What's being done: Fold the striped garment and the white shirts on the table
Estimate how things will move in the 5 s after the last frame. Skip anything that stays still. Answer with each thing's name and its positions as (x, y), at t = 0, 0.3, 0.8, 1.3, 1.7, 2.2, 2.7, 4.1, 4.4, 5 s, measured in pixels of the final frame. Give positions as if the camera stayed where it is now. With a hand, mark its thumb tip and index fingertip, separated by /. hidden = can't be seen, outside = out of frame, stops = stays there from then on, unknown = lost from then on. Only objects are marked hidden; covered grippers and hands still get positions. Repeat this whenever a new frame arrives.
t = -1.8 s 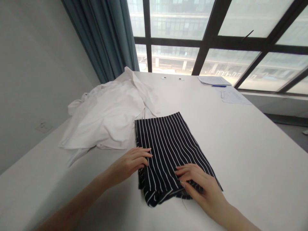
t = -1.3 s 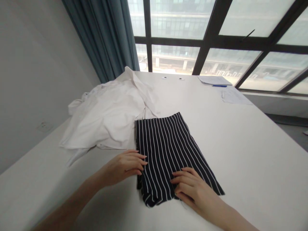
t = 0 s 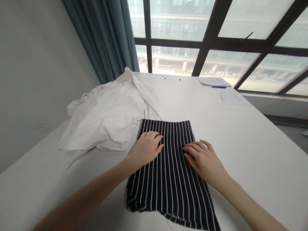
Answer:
left hand: (162, 144)/(163, 138) (168, 143)/(169, 133) (166, 141)/(166, 128) (149, 125)/(149, 119) (146, 125)/(149, 118) (147, 125)/(150, 119) (147, 125)/(149, 123) (146, 125)/(148, 123) (146, 123)/(146, 118) (145, 120)/(144, 120)
right hand: (186, 154)/(182, 151) (179, 137)/(175, 133) (180, 135)/(178, 126) (186, 131)/(188, 122) (188, 132)/(189, 121) (188, 132)/(190, 118) (189, 131)/(190, 124) (194, 128)/(195, 127) (193, 128)/(195, 127) (198, 126)/(196, 127)

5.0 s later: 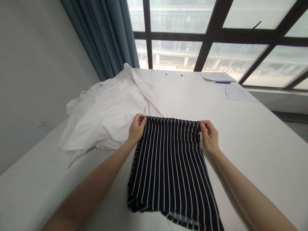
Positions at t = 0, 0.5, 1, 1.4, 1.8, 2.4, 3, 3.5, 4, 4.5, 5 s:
left hand: (146, 118)/(145, 119) (145, 118)/(144, 118) (145, 119)/(149, 119) (147, 123)/(151, 116) (145, 123)/(151, 115) (142, 122)/(149, 115) (164, 134)/(168, 129) (164, 139)/(165, 127) (143, 152)/(146, 138) (138, 167)/(142, 155) (140, 176)/(145, 163)
right hand: (201, 124)/(199, 125) (201, 123)/(202, 121) (195, 126)/(199, 118) (197, 126)/(199, 124) (194, 129)/(190, 122) (195, 127)/(192, 119) (184, 135)/(179, 127) (182, 134)/(182, 122) (195, 154)/(194, 138) (200, 183)/(195, 164) (200, 199)/(197, 199)

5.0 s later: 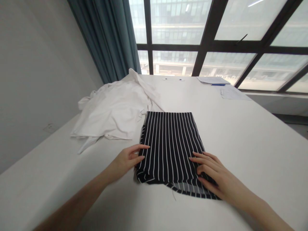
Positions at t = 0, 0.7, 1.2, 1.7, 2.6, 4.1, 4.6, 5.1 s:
left hand: (146, 156)/(149, 148) (144, 156)/(149, 151) (145, 133)/(149, 132) (146, 132)/(148, 129) (149, 136)/(152, 127) (147, 136)/(149, 126) (146, 137)/(149, 126) (144, 137)/(149, 125)
right hand: (200, 177)/(197, 177) (203, 177)/(200, 179) (206, 158)/(200, 147) (207, 155)/(200, 147) (194, 130)/(190, 124) (194, 132)/(189, 127) (183, 123)/(181, 117) (178, 128)/(176, 122)

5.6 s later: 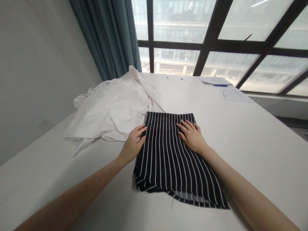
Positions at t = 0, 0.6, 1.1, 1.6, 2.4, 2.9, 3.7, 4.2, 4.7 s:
left hand: (145, 136)/(148, 128) (149, 143)/(159, 137) (152, 145)/(160, 137) (159, 160)/(159, 135) (158, 177)/(165, 153) (154, 181)/(166, 164) (157, 171)/(155, 174) (151, 150)/(155, 150) (148, 119)/(148, 113)
right hand: (179, 132)/(177, 125) (180, 132)/(177, 125) (176, 135)/(173, 127) (171, 155)/(169, 138) (171, 189)/(165, 162) (191, 150)/(184, 146) (190, 151)/(183, 149) (190, 151)/(183, 149) (200, 131)/(197, 124)

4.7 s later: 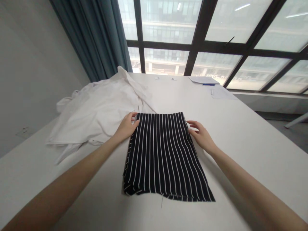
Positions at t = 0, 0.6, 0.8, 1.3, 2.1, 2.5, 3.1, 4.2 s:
left hand: (139, 120)/(138, 114) (137, 116)/(140, 113) (135, 115)/(139, 112) (160, 133)/(162, 123) (157, 132)/(153, 120) (153, 137)/(153, 128) (162, 170)/(164, 146) (159, 169)/(167, 158)
right hand: (189, 129)/(186, 122) (182, 116)/(183, 111) (183, 116)/(183, 111) (172, 122)/(170, 118) (171, 126)/(171, 118) (179, 145)/(175, 135) (174, 175)/(170, 153) (180, 176)/(174, 176)

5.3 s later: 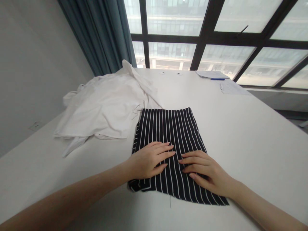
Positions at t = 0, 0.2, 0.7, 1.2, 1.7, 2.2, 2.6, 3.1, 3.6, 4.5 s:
left hand: (165, 164)/(176, 155) (165, 164)/(176, 154) (165, 164)/(176, 155) (165, 163)/(176, 154) (165, 164)/(176, 155) (165, 163)/(176, 155) (166, 167)/(177, 155) (168, 188)/(182, 164) (169, 211)/(186, 205) (143, 127)/(143, 118)
right hand: (190, 174)/(184, 174) (190, 174)/(183, 174) (190, 174)/(184, 174) (188, 174)/(184, 174) (188, 173)/(187, 175) (186, 183)/(186, 176) (188, 174)/(188, 176) (200, 156)/(192, 158) (189, 164)/(181, 147) (203, 142)/(200, 135)

